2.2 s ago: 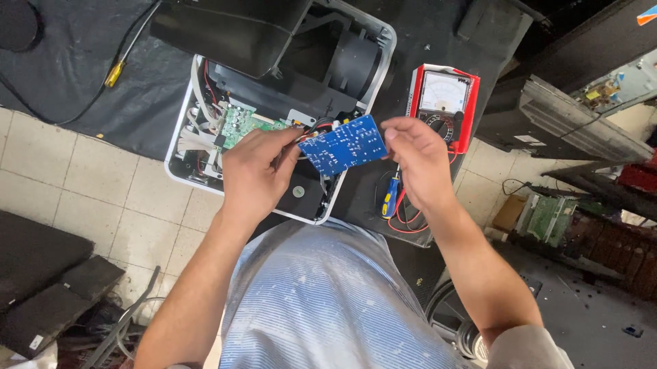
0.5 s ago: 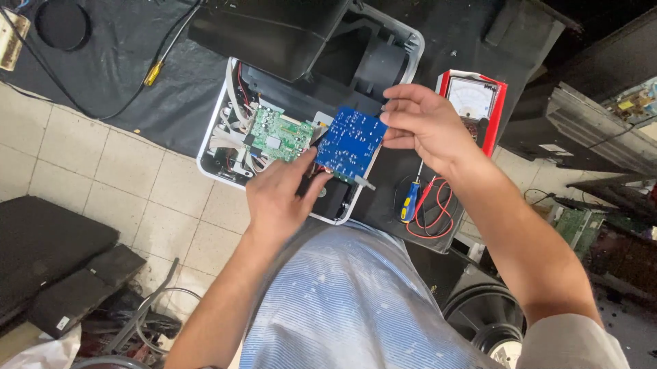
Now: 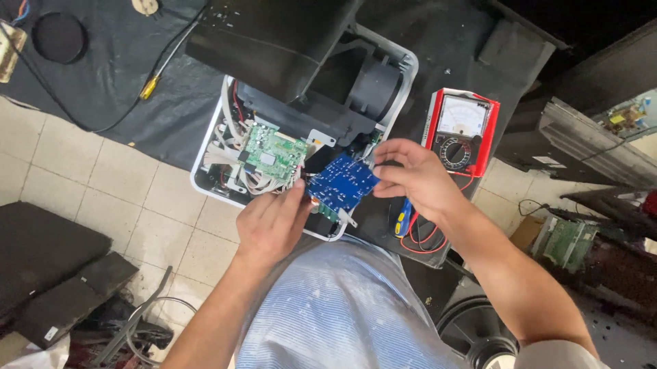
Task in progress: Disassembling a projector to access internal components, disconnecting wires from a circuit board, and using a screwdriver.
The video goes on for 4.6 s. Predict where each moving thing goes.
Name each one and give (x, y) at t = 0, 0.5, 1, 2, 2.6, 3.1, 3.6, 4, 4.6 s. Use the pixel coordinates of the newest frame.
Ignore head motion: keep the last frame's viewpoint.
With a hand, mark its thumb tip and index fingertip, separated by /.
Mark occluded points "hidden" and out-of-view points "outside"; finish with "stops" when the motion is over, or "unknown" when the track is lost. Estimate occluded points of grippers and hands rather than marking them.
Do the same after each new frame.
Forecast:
blue circuit board: (342, 186) (336, 163) (328, 165) (326, 183) (332, 199) (331, 176) (339, 172) stops
left hand: (308, 201)/(307, 184) (310, 181)/(301, 164) (305, 179)/(296, 164) (294, 198)/(287, 181) (299, 202)/(299, 185) (306, 186)/(300, 169) (318, 185)/(311, 169) stops
right hand: (376, 170)/(376, 149) (362, 160)/(355, 133) (357, 156)/(353, 149) (354, 150)/(358, 147) (347, 160)/(337, 164) (359, 144)/(348, 147) (375, 147)/(366, 145) (361, 186)/(364, 174) (357, 187)/(360, 169)

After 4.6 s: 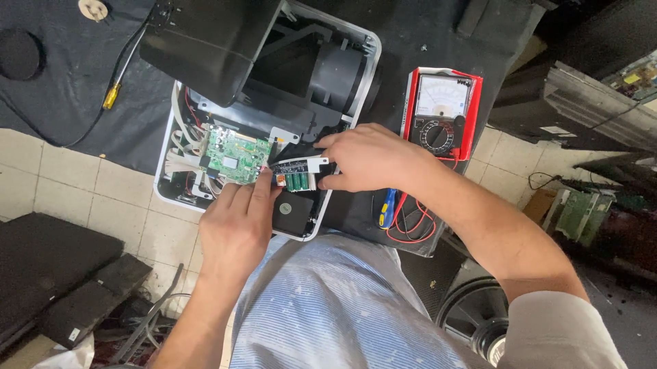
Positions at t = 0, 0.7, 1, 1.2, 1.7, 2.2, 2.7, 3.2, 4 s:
blue circuit board: (299, 172) (301, 171) (299, 161) (299, 157) (300, 157) (292, 158) (295, 159) (302, 156) (289, 153)
left hand: (276, 186)/(265, 172) (282, 187)/(272, 173) (286, 176)/(271, 166) (288, 175)/(272, 166) (291, 178)/(280, 167) (286, 215)/(285, 204) (287, 198)/(277, 188) (278, 205)/(277, 182) (277, 179)/(259, 157)
right hand: (319, 185)/(326, 164) (323, 192)/(318, 158) (331, 162)/(321, 142) (325, 143)/(319, 126) (324, 127)/(313, 121) (318, 148)/(312, 126) (312, 166)/(318, 132) (324, 168)/(331, 129) (305, 162)/(312, 127)

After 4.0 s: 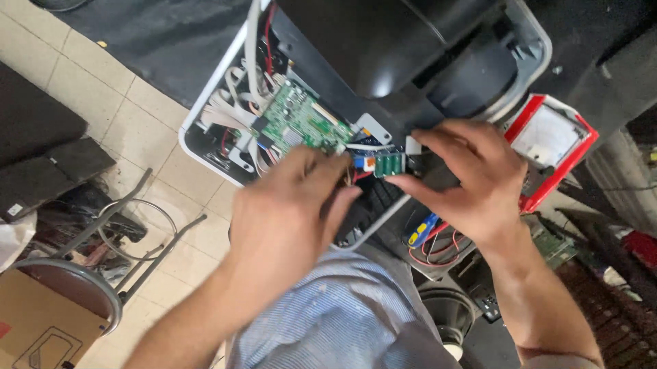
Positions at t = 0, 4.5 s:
left hand: (356, 190)/(342, 153) (355, 189)/(348, 177)
right hand: (387, 172)/(418, 137) (420, 115)/(421, 128)

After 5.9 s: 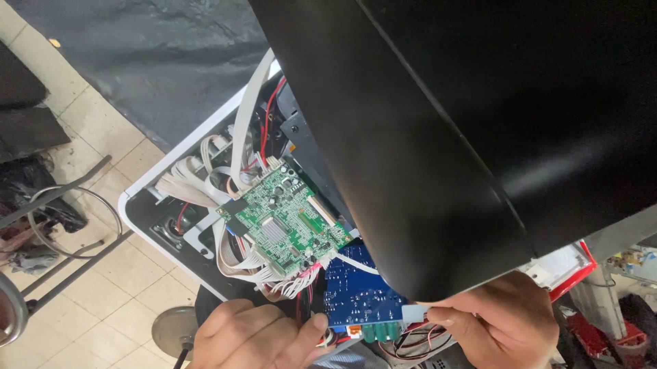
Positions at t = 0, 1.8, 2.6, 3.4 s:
blue circuit board: (361, 297) (357, 300) (339, 290) (353, 271)
left hand: (321, 317)/(318, 316) (317, 320)/(311, 321) (331, 330)/(327, 301) (336, 315)/(321, 283)
right hand: (433, 294)/(432, 297) (469, 306)/(464, 325) (457, 279)/(469, 313) (418, 273)/(423, 267)

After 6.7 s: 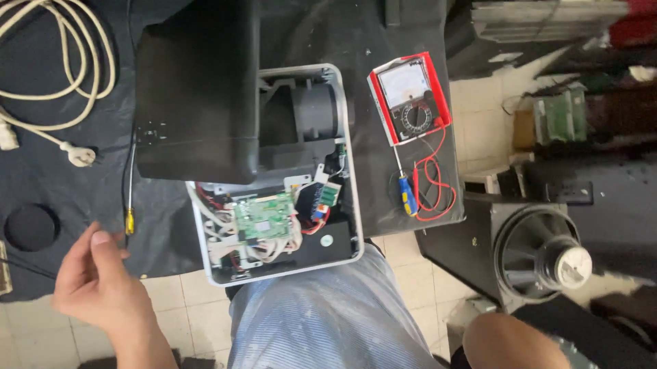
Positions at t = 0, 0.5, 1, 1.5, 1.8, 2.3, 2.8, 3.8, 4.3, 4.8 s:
blue and yellow screwdriver: (406, 190) (405, 182) (409, 187) (427, 234) (384, 244) (253, 335) (197, 345) (353, 265) (352, 261) (309, 202)
small silver screw: (378, 46) (378, 46) (378, 46) (378, 46) (378, 46) hidden hidden (367, 203) (364, 207) hidden
left hand: (99, 236)/(96, 226) (218, 284)/(202, 274) (331, 252)/(319, 241) (443, 283)/(455, 251) (401, 283)/(385, 257) (239, 352)/(234, 333) (182, 368)/(179, 336) (360, 277)/(336, 276) (361, 268)/(337, 266) (319, 192)/(300, 193)

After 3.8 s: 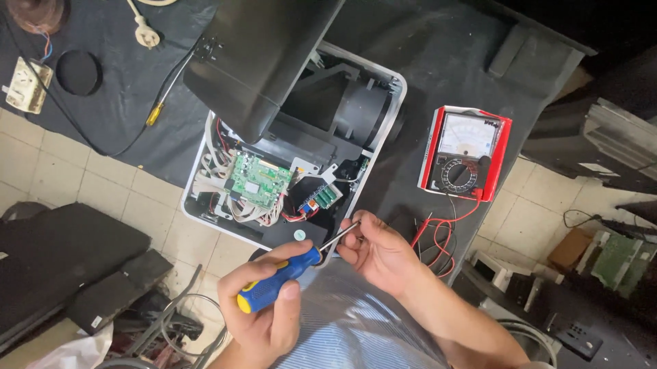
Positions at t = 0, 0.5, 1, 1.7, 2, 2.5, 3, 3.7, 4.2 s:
blue and yellow screwdriver: (291, 272) (291, 268) (292, 188) (304, 175) (327, 164) hidden hidden hidden hidden
left hand: (290, 287)/(270, 271) (296, 280)/(276, 263) (308, 185)/(289, 174) (322, 173)/(304, 154) (345, 175)/(340, 146) (337, 160)/(316, 163) (295, 192)/(320, 195) (307, 184)/(324, 199) (310, 183)/(320, 197)
right hand: (363, 221)/(356, 223) (356, 222)/(349, 225) (387, 191)/(359, 205) (401, 157)/(378, 164) (342, 171)/(338, 162) (335, 160)/(338, 163) (352, 158)/(347, 168) (350, 160)/(349, 161) (354, 161)/(359, 164)

